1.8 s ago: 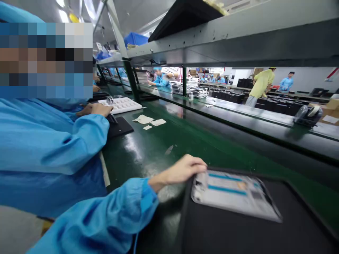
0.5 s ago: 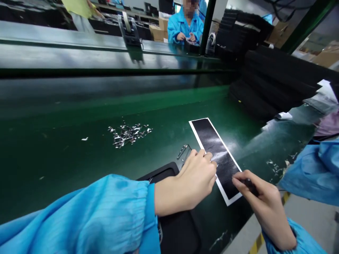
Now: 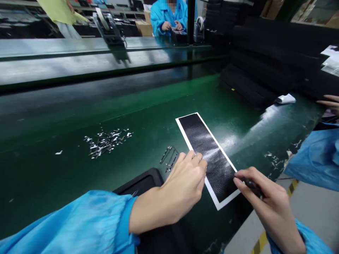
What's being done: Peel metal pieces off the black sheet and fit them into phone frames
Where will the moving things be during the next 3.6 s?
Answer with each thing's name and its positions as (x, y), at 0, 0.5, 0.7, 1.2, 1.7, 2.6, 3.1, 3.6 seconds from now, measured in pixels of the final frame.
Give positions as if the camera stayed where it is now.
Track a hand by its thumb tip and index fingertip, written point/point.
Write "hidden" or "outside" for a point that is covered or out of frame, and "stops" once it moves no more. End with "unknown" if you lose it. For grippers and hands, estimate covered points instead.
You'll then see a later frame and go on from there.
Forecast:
black tweezers: (253, 188) (287, 197) (289, 196) (284, 186) (281, 186) (287, 191) (286, 189) (286, 186)
left hand: (202, 170)/(203, 178) (217, 192)/(224, 201) (230, 192)/(234, 206) (229, 188)/(234, 199) (228, 182)/(236, 188) (235, 184)/(243, 192) (235, 183)/(241, 191) (228, 187)/(236, 188)
right hand: (237, 181)/(237, 181) (263, 199)/(260, 192) (258, 196)/(256, 191) (257, 185)/(258, 183) (256, 185)/(256, 184) (260, 188)/(259, 187) unknown

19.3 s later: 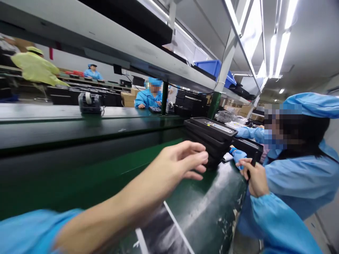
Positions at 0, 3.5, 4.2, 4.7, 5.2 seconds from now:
black tweezers: (251, 168) outside (124, 230) (138, 222) (167, 231)
left hand: (198, 153)/(201, 156) outside outside unknown
right hand: (239, 157)/(237, 159) outside (116, 244)/(128, 237) (110, 253)/outside outside

